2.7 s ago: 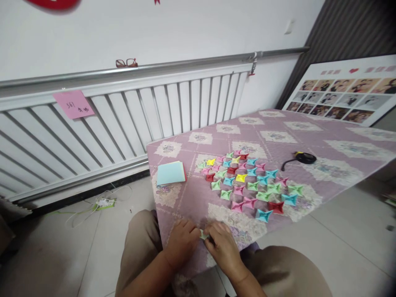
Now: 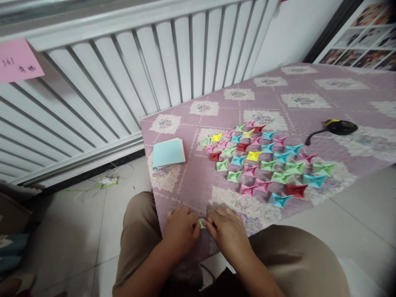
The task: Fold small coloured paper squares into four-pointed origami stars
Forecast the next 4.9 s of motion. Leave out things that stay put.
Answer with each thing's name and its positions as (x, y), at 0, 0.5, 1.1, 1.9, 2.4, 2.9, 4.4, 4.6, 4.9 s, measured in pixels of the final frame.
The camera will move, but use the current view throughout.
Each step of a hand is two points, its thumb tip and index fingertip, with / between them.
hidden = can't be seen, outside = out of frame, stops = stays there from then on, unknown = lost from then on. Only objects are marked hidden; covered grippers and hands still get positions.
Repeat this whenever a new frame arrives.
light green origami star: (202, 223) (201, 223) (202, 222) (202, 224) (203, 223) (202, 225) (212, 223) (213, 218) (215, 217)
left hand: (196, 222)/(195, 228) (195, 220)/(194, 222) (199, 242)/(202, 227) (197, 247)/(199, 230) (200, 246)/(200, 228) (196, 243)/(200, 229) (201, 220)/(200, 224) (200, 215)/(199, 217) (201, 214)/(200, 215)
right hand: (206, 221)/(210, 225) (206, 220)/(211, 225) (209, 219)/(211, 224) (203, 251)/(200, 230) (205, 250)/(200, 229) (208, 248)/(203, 228) (224, 222)/(225, 230) (228, 221)/(226, 227) (229, 224)/(227, 226)

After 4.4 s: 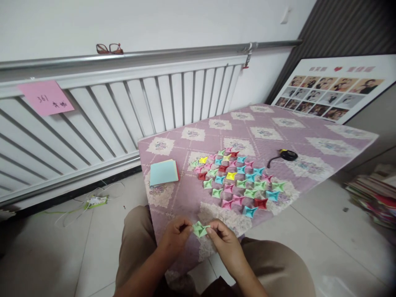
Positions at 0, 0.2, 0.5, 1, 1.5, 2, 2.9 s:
light green origami star: (199, 229) (200, 225) (201, 225) (200, 233) (196, 234) (212, 231) (239, 221)
left hand: (191, 227)/(190, 231) (190, 223)/(189, 225) (191, 223)/(190, 224) (188, 233)/(194, 235) (189, 236)/(195, 235) unknown
right hand: (207, 226)/(208, 234) (209, 226)/(209, 231) (210, 228)/(210, 231) (211, 232)/(209, 235) (205, 234)/(199, 231) (227, 231)/(223, 227) (276, 255)/(273, 249)

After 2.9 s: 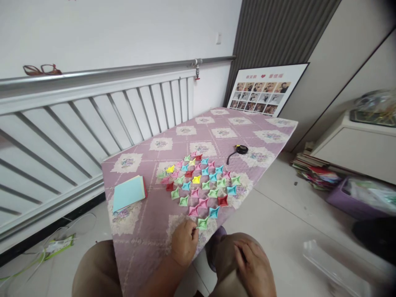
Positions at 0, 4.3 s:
light blue paper square: (129, 193) (124, 183)
left hand: (194, 229)/(196, 231) (118, 191)/(122, 192)
right hand: (235, 248)/(233, 242) (163, 242)/(160, 240)

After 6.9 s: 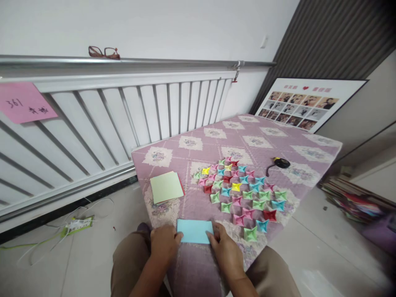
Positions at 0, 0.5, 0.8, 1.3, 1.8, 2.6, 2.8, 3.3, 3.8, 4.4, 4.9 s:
left hand: (180, 232)/(175, 238) (179, 231)/(175, 237) (180, 231)/(174, 236) (180, 231)/(174, 236) (179, 232)/(175, 237) (180, 233)/(175, 239) (179, 233)/(175, 241) (179, 232)/(175, 240) (178, 233)/(175, 235) (194, 246)/(201, 240) (194, 249)/(195, 244)
right hand: (211, 232)/(214, 225) (210, 231)/(212, 225) (210, 231)/(212, 225) (210, 230)/(212, 225) (210, 231)/(212, 226) (210, 232)/(212, 228) (210, 232)/(211, 227) (210, 231)/(211, 227) (210, 230)/(211, 227) (212, 232)/(212, 227) (196, 256)/(192, 241)

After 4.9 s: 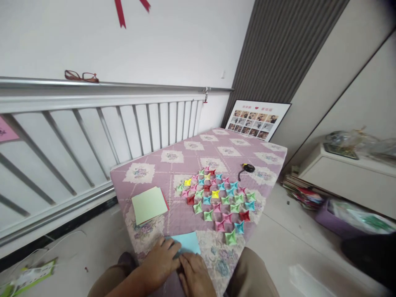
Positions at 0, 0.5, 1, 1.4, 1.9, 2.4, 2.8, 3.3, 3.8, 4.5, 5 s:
left hand: (180, 264)/(181, 259) (165, 265)/(174, 261) (152, 265)/(164, 263) (155, 270)/(166, 262) (153, 270)/(165, 263) (177, 260)/(182, 251) (168, 265)/(170, 243) (166, 263)/(169, 243) (164, 264)/(170, 254) (167, 262)/(171, 256) (171, 258)/(175, 251)
right hand: (182, 272)/(178, 257) (178, 281)/(177, 257) (195, 281)/(191, 256) (165, 289)/(162, 251) (190, 265)/(191, 237) (176, 285)/(172, 255) (173, 284)/(172, 253) (171, 280)/(174, 252) unknown

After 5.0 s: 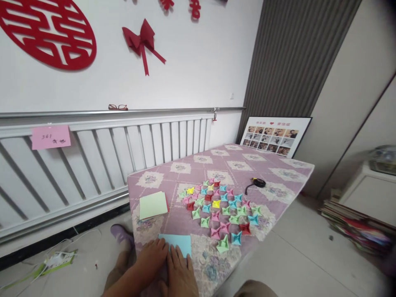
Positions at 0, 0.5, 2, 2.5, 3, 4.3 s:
light blue paper square: (175, 245) (174, 248) (175, 253) stops
left hand: (163, 253)/(168, 249) (159, 259)/(164, 261) (219, 254)/(225, 256) (216, 256)/(221, 253) (215, 253)/(220, 254) (203, 273)/(208, 271)
right hand: (163, 278)/(166, 250) (167, 274)/(167, 254) (233, 246)/(229, 249) (231, 245)/(227, 251) (229, 243)/(226, 250) (216, 279)/(212, 281)

